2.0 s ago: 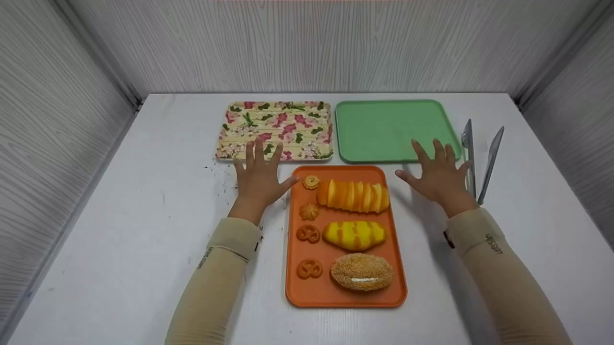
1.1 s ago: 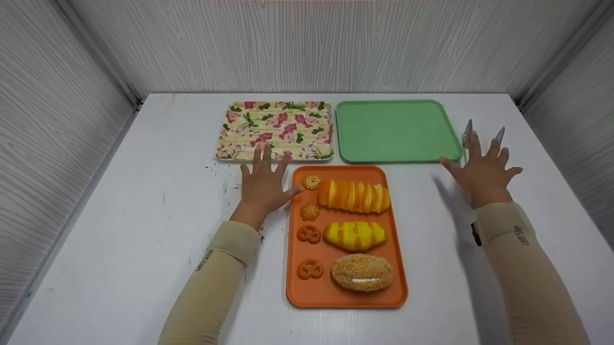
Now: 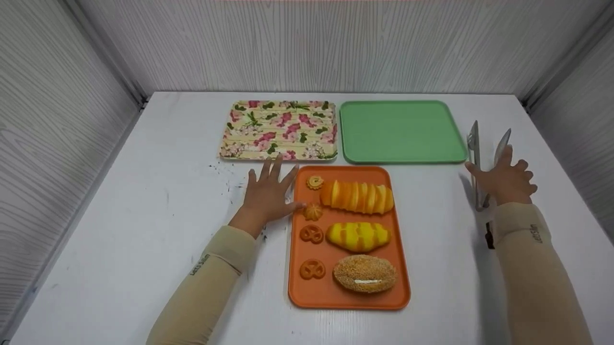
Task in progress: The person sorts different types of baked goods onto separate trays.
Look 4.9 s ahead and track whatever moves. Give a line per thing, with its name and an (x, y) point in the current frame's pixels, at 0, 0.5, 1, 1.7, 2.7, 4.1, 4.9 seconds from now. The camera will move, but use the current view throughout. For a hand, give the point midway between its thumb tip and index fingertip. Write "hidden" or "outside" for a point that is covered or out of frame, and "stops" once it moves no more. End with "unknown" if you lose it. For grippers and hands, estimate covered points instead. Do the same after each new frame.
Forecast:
metal tongs: (485, 165) (485, 166) (486, 165) (493, 164) (477, 142) (414, 185) (410, 195)
right hand: (483, 149) (485, 152) (486, 156) (495, 156) (479, 138) (417, 186) (410, 198)

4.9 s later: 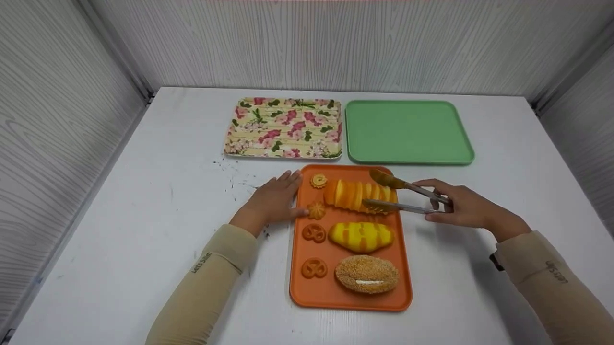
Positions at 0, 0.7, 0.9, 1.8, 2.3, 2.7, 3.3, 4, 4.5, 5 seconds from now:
metal tongs: (414, 197) (416, 195) (418, 186) (438, 156) (456, 147) (464, 150) (465, 155) (471, 152) (463, 157) (439, 173)
long orange striped bread: (361, 196) (362, 192) (365, 182) (393, 135) (422, 124) (435, 126) (437, 131) stops
right hand: (414, 199) (418, 196) (422, 189) (438, 155) (455, 146) (462, 145) (462, 149) (468, 146) (458, 152) (437, 173)

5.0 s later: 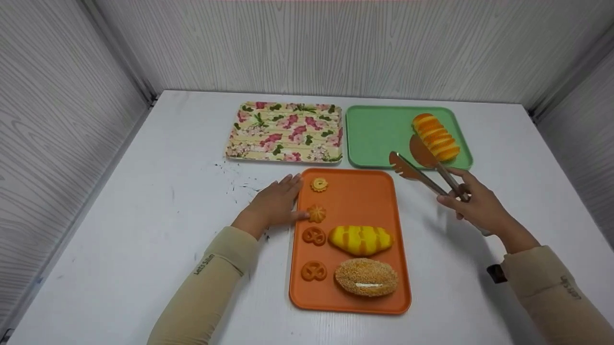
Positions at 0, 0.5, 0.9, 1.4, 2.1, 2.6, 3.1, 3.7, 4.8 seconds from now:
metal tongs: (438, 178) (425, 205) (425, 220) (420, 234) (416, 238) (413, 214) (411, 183) (422, 161) (431, 161)
yellow striped bread roll: (360, 240) (360, 240) (360, 240) (360, 240) (361, 239) (362, 209) (369, 170) (389, 140) (406, 140)
right hand: (436, 177) (425, 206) (424, 219) (421, 231) (417, 235) (415, 214) (415, 185) (422, 160) (430, 155)

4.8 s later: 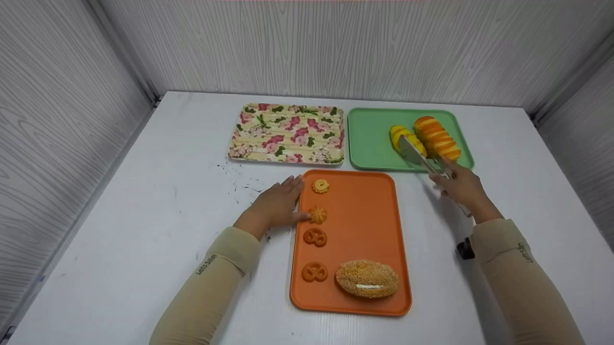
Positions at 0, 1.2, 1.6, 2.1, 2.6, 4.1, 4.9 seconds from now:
metal tongs: (432, 164) (437, 165) (426, 185) (414, 217) (412, 241) (410, 270) (404, 226)
oval sesame bun: (367, 279) (367, 279) (367, 279) (367, 279) (367, 279) (367, 275) (362, 222)
right hand: (432, 158) (436, 161) (424, 181) (412, 215) (413, 237) (415, 265) (409, 225)

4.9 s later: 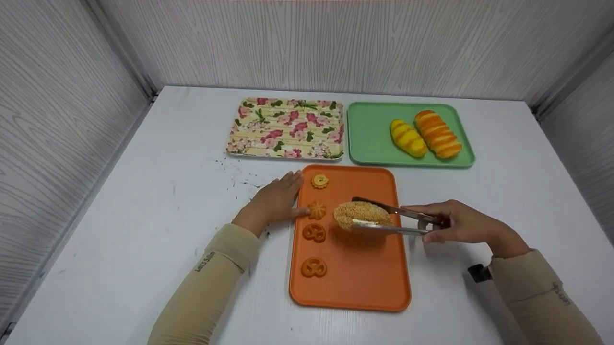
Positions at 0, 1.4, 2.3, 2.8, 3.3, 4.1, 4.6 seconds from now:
metal tongs: (404, 221) (398, 155) (399, 157) (402, 154) (401, 148) (370, 175) (363, 184)
oval sesame bun: (362, 218) (375, 138) (376, 143) stops
right hand: (409, 220) (397, 153) (396, 154) (400, 151) (401, 146) (370, 174) (364, 183)

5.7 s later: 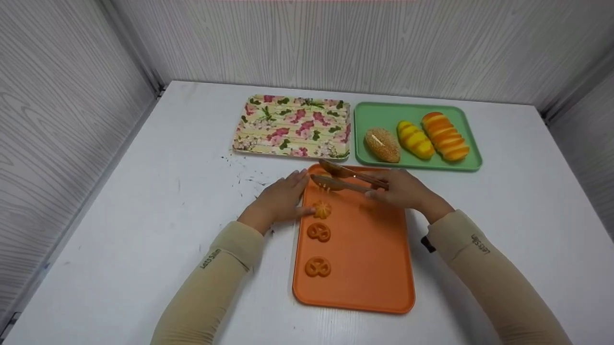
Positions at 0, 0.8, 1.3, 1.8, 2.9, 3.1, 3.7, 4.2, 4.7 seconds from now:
metal tongs: (357, 182) (358, 178) (355, 162) (334, 145) (319, 148) (319, 148) (320, 134) (334, 134) (349, 159)
small round ring cookie: (323, 181) (323, 179) (318, 159) hidden hidden hidden (299, 146) stops
right hand: (356, 181) (357, 176) (354, 162) (337, 147) (322, 146) (321, 146) (325, 136) (339, 136) (350, 159)

